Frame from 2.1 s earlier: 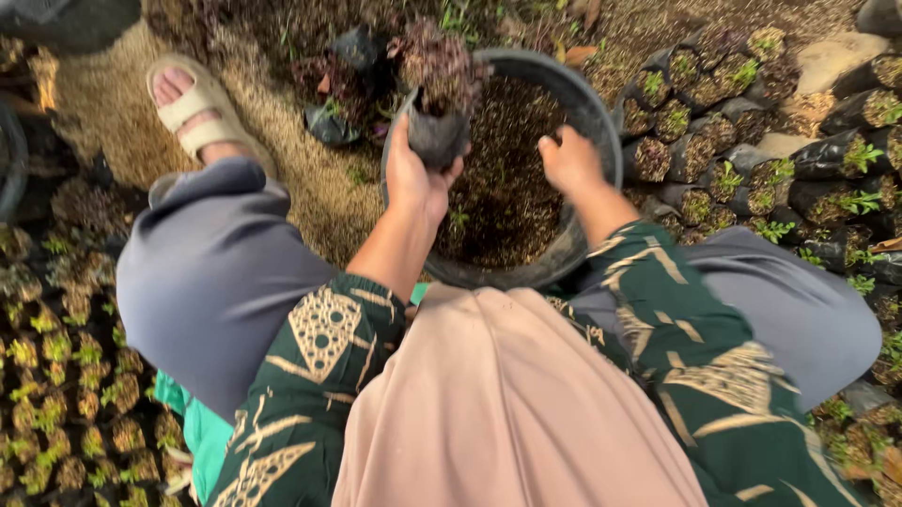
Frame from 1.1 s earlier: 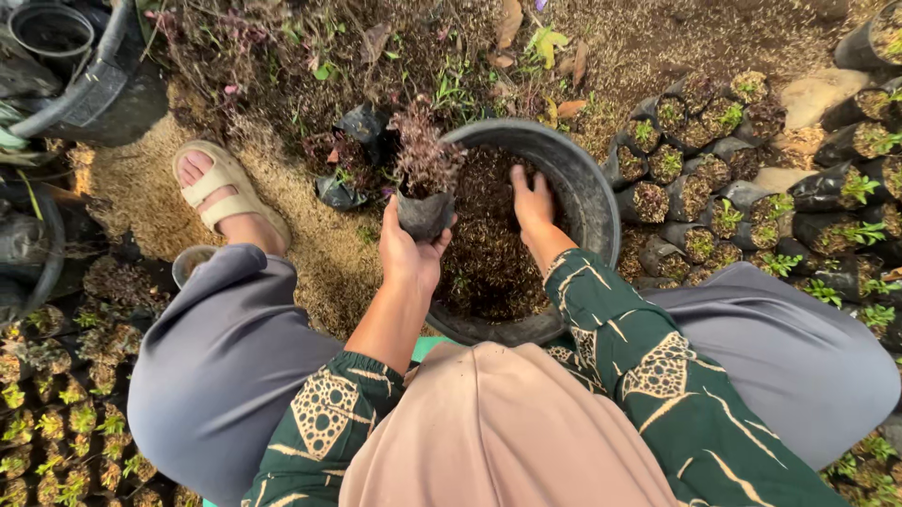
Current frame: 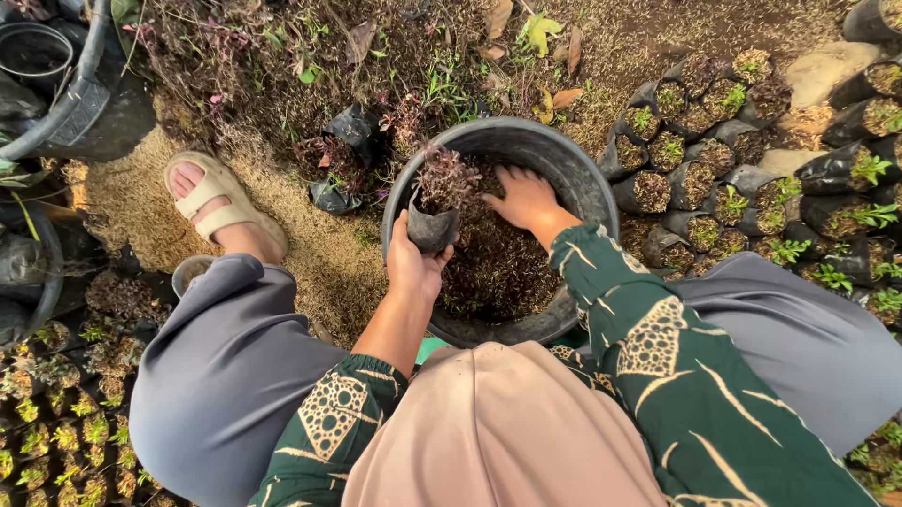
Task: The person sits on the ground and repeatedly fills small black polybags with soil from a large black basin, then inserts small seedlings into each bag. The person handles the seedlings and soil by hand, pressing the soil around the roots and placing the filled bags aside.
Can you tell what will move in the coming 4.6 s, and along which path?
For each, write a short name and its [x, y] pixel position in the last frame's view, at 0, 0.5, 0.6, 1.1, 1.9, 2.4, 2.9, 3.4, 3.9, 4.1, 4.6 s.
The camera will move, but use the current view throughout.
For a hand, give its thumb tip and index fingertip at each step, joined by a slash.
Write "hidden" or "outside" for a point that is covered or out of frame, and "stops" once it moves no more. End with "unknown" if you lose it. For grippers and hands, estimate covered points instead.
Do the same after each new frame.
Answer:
black polybag with purple-leaved seedling: [435, 217] [431, 209] [431, 208] [421, 206] [459, 210] [489, 191] [491, 190] [489, 187] [490, 192] [487, 188] [476, 210]
left hand: [402, 214]/[429, 209] [399, 208]/[427, 204] [399, 207]/[428, 203] [390, 198]/[409, 181] [425, 184]/[453, 170] [447, 174]/[463, 158] [446, 177]/[461, 162] [446, 180]/[460, 165] [455, 187]/[474, 175] [451, 181]/[469, 168] [433, 178]/[463, 172]
right hand: [483, 196]/[497, 162] [474, 258]/[475, 232] [469, 280]/[466, 248] [502, 178]/[475, 149] [487, 208]/[489, 182] [503, 182]/[494, 157] [522, 166]/[516, 158] [511, 208]/[506, 206] [495, 171]/[501, 164] [508, 172]/[509, 167] [498, 185]/[499, 157]

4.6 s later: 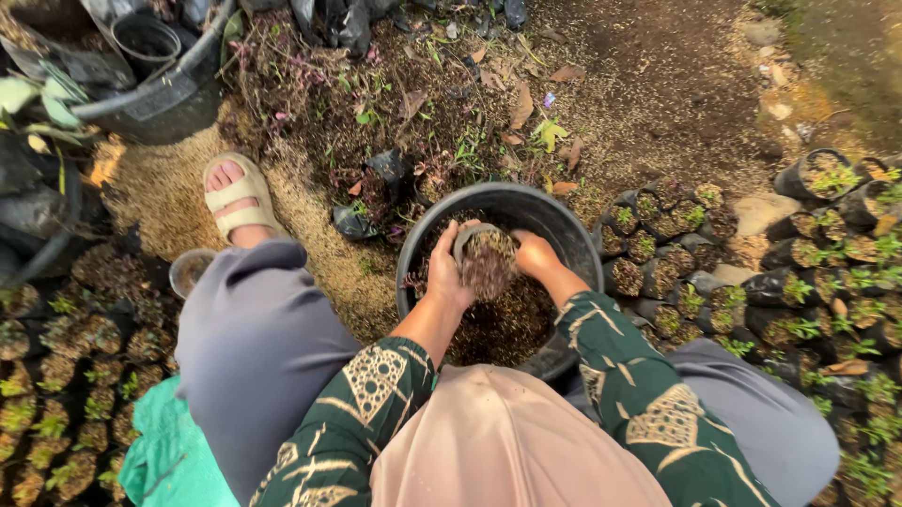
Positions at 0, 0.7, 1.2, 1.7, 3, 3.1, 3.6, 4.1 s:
black polybag with purple-leaved seedling: [483, 256] [496, 258] [497, 249] [506, 234] [490, 239] [493, 238] [494, 242] [486, 239]
left hand: [452, 223]/[478, 223] [468, 229]/[485, 224] [470, 229]/[489, 223] [467, 219]/[493, 213] [462, 224]/[476, 225] [467, 226]/[480, 226] [466, 229]/[477, 223] [454, 225]/[478, 222]
right hand: [500, 244]/[503, 222] [526, 246]/[519, 225] [532, 251]/[515, 232] [511, 258]/[518, 203] [517, 257]/[501, 226] [523, 241]/[501, 217] [516, 242]/[506, 223] [515, 266]/[500, 253]

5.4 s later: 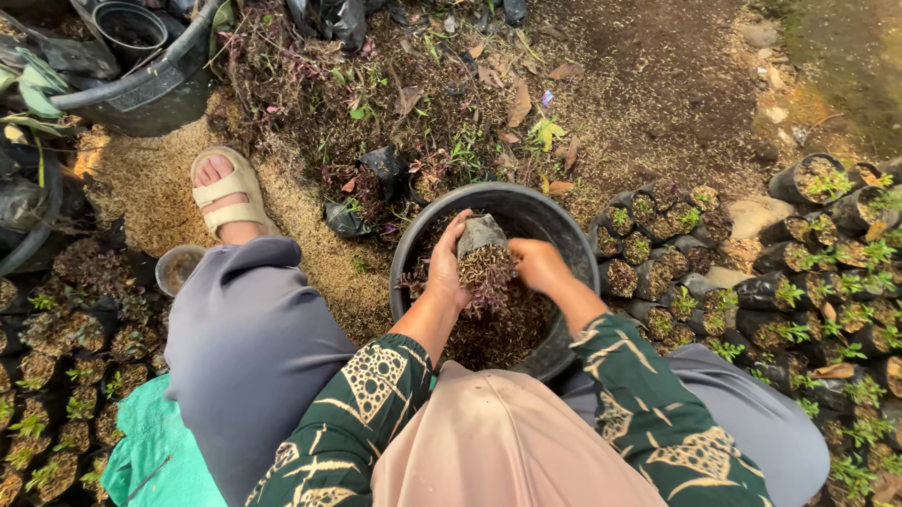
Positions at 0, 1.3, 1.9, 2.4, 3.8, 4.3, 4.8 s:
left hand: [460, 224]/[472, 208] [469, 220]/[472, 222] [460, 220]/[486, 231] [456, 219]/[491, 230] [438, 212]/[468, 220] [451, 213]/[480, 224] [457, 218]/[479, 224]
right hand: [503, 256]/[501, 247] [512, 254]/[501, 238] [503, 247]/[499, 239] [517, 243]/[506, 220] [506, 249]/[507, 244] [489, 261]/[475, 265] [532, 261]/[530, 232]

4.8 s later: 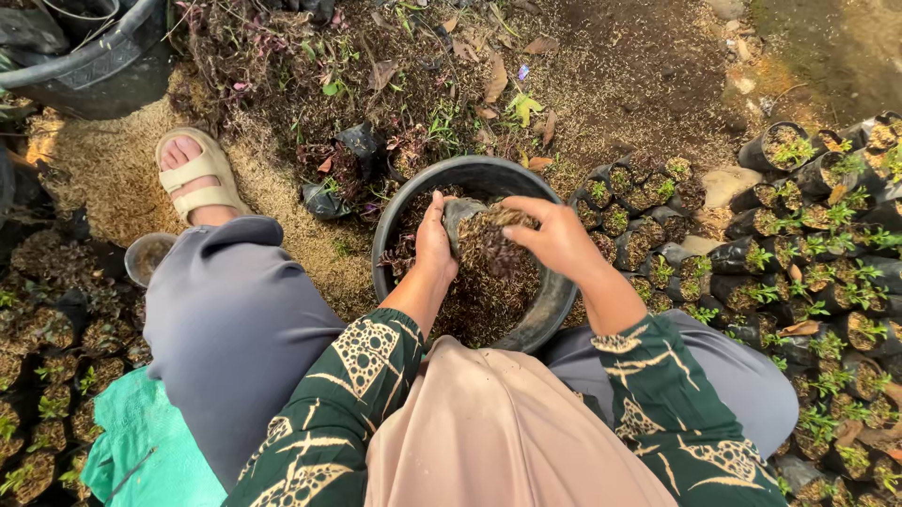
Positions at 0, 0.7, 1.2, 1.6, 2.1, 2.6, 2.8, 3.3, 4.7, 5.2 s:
black polybag with purple-leaved seedling: [476, 230] [476, 237] [478, 239] [485, 204] [479, 203] [472, 199] [479, 197] [494, 203] [491, 192] [458, 200]
left hand: [434, 194]/[456, 200] [447, 193]/[466, 202] [459, 209]/[477, 209] [442, 189]/[462, 177] [444, 185]/[476, 184] [437, 187]/[463, 180] [438, 181]/[464, 167] [461, 182]/[483, 173] [448, 190]/[464, 177] [413, 181]/[442, 183]
right hand: [510, 233]/[507, 204] [500, 234]/[492, 210] [517, 221]/[496, 206] [471, 236]/[496, 198] [493, 230]/[511, 171] [485, 228]/[489, 209] [471, 232]/[505, 182] [489, 232]/[504, 168] [475, 215]/[504, 163] [490, 214]/[489, 200]

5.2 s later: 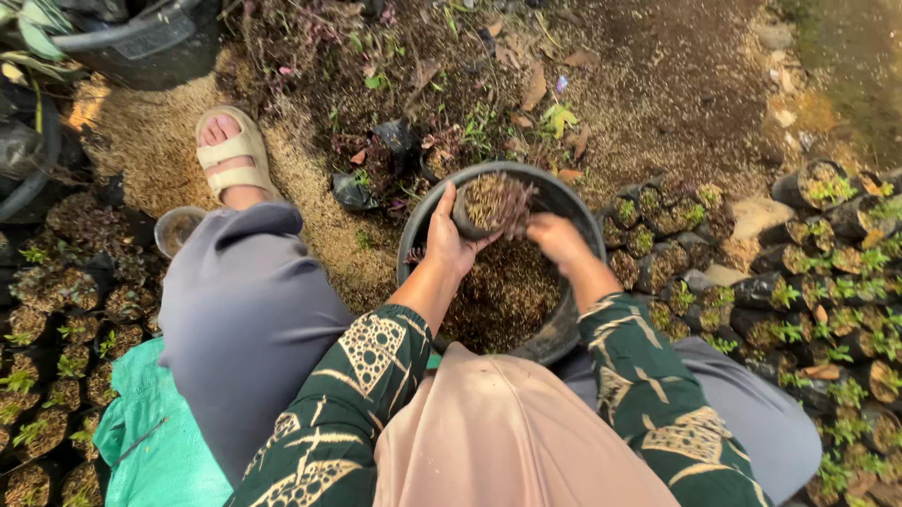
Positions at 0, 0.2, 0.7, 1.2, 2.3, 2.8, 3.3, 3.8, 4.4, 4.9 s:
black polybag with purple-leaved seedling: [489, 206] [486, 212] [509, 222] [504, 214] [492, 204] [499, 211] [504, 206] [509, 213] [499, 213] [507, 232]
left hand: [448, 182]/[475, 187] [449, 177]/[483, 181] [475, 183]/[503, 188] [468, 185]/[502, 193] [457, 187]/[494, 189] [471, 194]/[494, 198] [465, 185]/[490, 183] [474, 181]/[503, 179] [473, 182]/[493, 184] [495, 191]/[512, 202]
right hand: [519, 222]/[518, 208] [482, 248]/[493, 241] [552, 212]/[550, 192] [548, 211]/[545, 193] [497, 269]/[497, 253] [523, 216]/[519, 199] [519, 207]/[530, 176] [532, 218]/[531, 194] [513, 226]/[520, 204] [509, 250]/[515, 200]

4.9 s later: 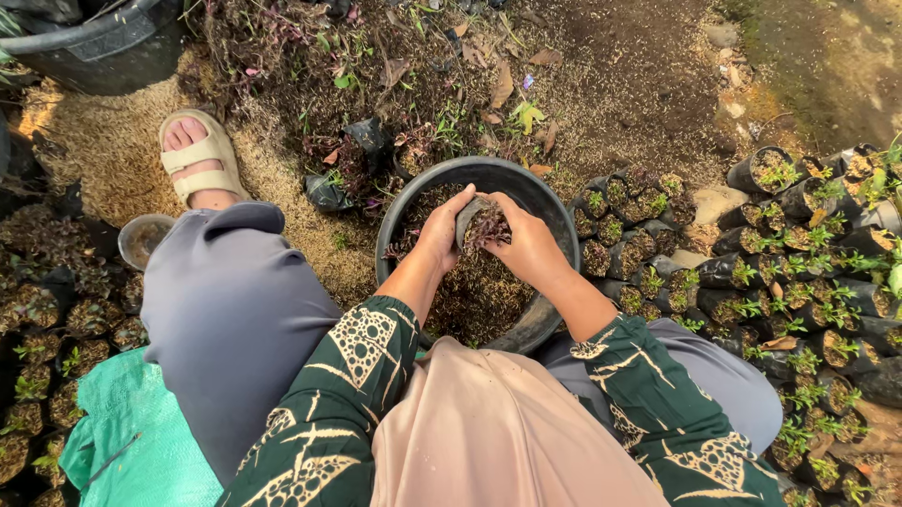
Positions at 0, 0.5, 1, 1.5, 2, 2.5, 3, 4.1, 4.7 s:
black polybag with purple-leaved seedling: [481, 225] [486, 228] [472, 208] [473, 208] [476, 213] [480, 230] [466, 207] [457, 207] [470, 211]
left hand: [468, 186]/[484, 197] [481, 192]/[488, 199] [449, 178]/[467, 183] [449, 179]/[453, 179] [450, 181]/[461, 187] [474, 197]/[479, 201] [441, 180]/[460, 183] [427, 180]/[451, 182] [444, 189]/[448, 190]
right hand: [483, 242]/[487, 193] [504, 235]/[499, 203] [495, 220]/[508, 182] [498, 215]/[496, 191] [491, 229]/[503, 186] [494, 234]/[501, 211] [473, 224]/[498, 177] [475, 260]/[468, 244] [496, 221]/[490, 200]

